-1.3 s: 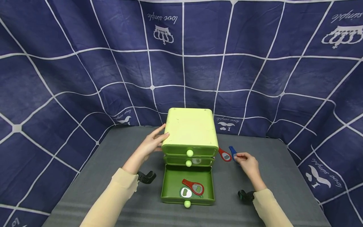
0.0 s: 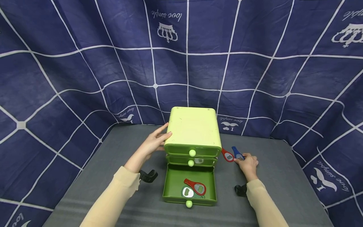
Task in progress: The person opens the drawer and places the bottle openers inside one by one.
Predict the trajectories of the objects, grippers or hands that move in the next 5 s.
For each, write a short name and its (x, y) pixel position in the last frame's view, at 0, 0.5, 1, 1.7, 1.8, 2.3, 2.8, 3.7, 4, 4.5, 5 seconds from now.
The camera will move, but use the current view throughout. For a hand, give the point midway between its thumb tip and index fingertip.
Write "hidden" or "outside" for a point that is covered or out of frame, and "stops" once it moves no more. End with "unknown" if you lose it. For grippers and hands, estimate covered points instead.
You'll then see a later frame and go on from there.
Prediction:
blue bottle opener: (238, 154) (240, 156) (239, 162) (227, 176) (226, 179) (207, 183) (196, 182) (195, 180) stops
right hand: (240, 159) (242, 162) (244, 164) (229, 177) (228, 179) (208, 183) (196, 183) (199, 179) (211, 174) (229, 161) (234, 158)

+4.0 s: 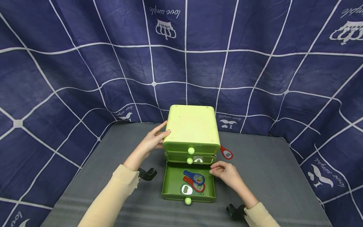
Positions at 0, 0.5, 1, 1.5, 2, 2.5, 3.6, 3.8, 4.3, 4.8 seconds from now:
red bottle opener: (226, 153) (226, 153) (226, 153) (225, 152) (225, 152) (226, 157) (221, 179) (211, 181) (189, 180) (181, 182)
right hand: (210, 172) (227, 158) (232, 156) (230, 155) (227, 155) (229, 160) (220, 179) (210, 180) (188, 180) (179, 183)

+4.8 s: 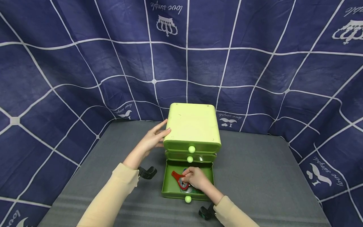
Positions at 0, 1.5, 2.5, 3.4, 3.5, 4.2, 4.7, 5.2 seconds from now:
red bottle opener: (195, 184) (195, 184) (195, 184) (194, 174) (194, 173) hidden hidden hidden
blue bottle opener: (194, 176) (194, 176) (194, 176) (197, 170) (196, 169) hidden hidden hidden
red bottle opener: (181, 181) (179, 184) (179, 184) (180, 174) (180, 172) hidden hidden hidden
green plastic drawer with round knob: (189, 183) (189, 183) (189, 184) (189, 174) (190, 173) (190, 167) stops
right hand: (179, 181) (177, 220) (184, 205) (185, 191) (185, 189) (186, 175) (186, 171) (186, 170)

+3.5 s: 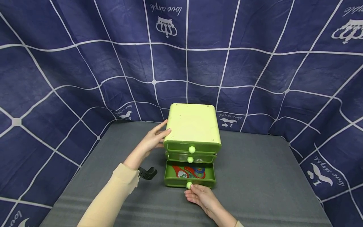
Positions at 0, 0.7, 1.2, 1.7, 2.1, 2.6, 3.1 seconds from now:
green plastic drawer with round knob: (190, 173) (190, 167) stops
right hand: (185, 190) (186, 175) (186, 171) (186, 170) (187, 172) (196, 174) (213, 162)

